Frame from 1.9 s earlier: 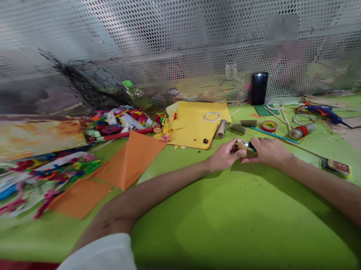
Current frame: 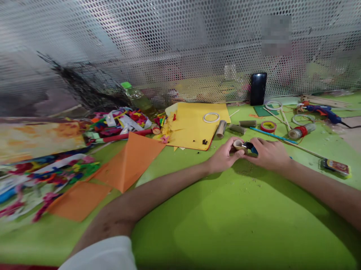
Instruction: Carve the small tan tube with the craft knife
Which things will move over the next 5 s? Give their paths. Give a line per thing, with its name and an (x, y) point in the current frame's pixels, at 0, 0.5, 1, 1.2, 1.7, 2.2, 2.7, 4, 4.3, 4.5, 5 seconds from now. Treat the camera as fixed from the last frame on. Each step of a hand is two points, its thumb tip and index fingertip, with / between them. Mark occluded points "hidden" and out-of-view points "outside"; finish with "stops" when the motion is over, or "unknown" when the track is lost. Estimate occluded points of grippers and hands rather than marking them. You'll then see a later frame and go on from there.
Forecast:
blue and black craft knife: (252, 149) (253, 147) (252, 147) (251, 148) (251, 150) (253, 144) (253, 150) (257, 147) (264, 146) stops
left hand: (246, 152)/(244, 144) (246, 151)/(245, 144) (246, 152)/(246, 145) (247, 153)/(246, 146) (248, 156)/(245, 149) (244, 149)/(244, 139) (237, 145)/(241, 132) (238, 145)/(243, 133) (239, 147)/(243, 134) (243, 150)/(245, 136) (244, 155)/(240, 147)
right hand: (242, 153)/(252, 145) (243, 154)/(255, 145) (242, 153)/(254, 146) (242, 152)/(254, 147) (242, 155)/(250, 148) (241, 151)/(255, 144) (240, 157)/(254, 149) (251, 137)/(263, 147) (254, 131)/(266, 141) (252, 141)/(258, 141) (252, 148)/(257, 144)

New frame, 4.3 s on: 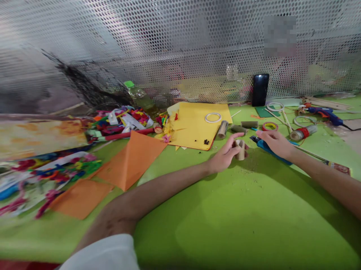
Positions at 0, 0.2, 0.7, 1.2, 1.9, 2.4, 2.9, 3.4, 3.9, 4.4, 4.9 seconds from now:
small tan tube: (240, 150) (240, 145) (240, 151) (240, 158) (241, 161) (240, 167) (241, 169) (244, 169) stops
blue and black craft knife: (265, 147) (266, 144) (264, 146) (256, 161) (257, 162) (256, 168) stops
left hand: (240, 147)/(244, 135) (244, 150)/(246, 137) (245, 156)/(241, 148) (247, 164)/(246, 153) (248, 164)/(239, 157) (247, 169)/(241, 162) (248, 171)/(238, 165) (245, 170)/(244, 161) (246, 169)/(242, 159) (247, 172)/(234, 166) (245, 173)/(233, 166)
right hand: (256, 132)/(268, 142) (253, 142)/(260, 142) (254, 149)/(258, 145) (256, 161)/(258, 160) (258, 162)/(259, 161) (260, 169)/(257, 166) (259, 169)/(259, 168) (261, 170)/(262, 171) stops

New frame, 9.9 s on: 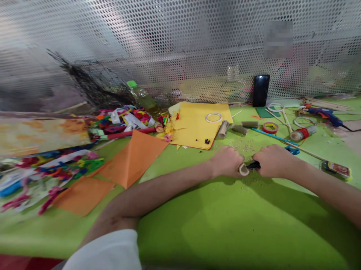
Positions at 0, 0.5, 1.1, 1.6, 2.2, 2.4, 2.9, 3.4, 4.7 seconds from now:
left hand: (244, 171)/(234, 167) (244, 170)/(234, 166) (245, 172)/(238, 164) (250, 169)/(241, 158) (247, 172)/(240, 160) stops
right hand: (261, 166)/(260, 166) (258, 165)/(258, 165) (260, 167)/(260, 167) (260, 164)/(262, 164) (260, 167)/(260, 167) (261, 167)/(261, 166) (255, 167)/(258, 166) stops

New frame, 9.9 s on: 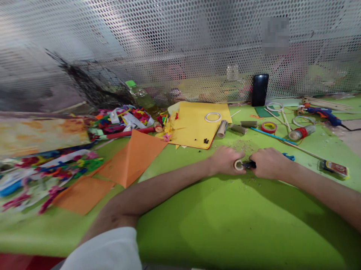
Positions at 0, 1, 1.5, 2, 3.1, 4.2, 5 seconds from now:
small tan tube: (239, 164) (239, 164) (238, 162) (239, 163) (239, 162) (237, 160) (236, 151)
blue and black craft knife: (252, 164) (251, 164) (255, 164) (253, 163) (251, 162) (255, 161) (258, 156)
left hand: (245, 171)/(238, 161) (245, 171)/(238, 161) (245, 169)/(238, 162) (245, 170)/(238, 161) (245, 169)/(238, 162) (243, 167)/(237, 161) (243, 160)/(240, 149)
right hand: (253, 166)/(255, 167) (251, 166)/(254, 167) (255, 165)/(258, 166) (253, 165)/(256, 166) (252, 164)/(254, 164) (253, 163)/(256, 164) (254, 158)/(257, 158)

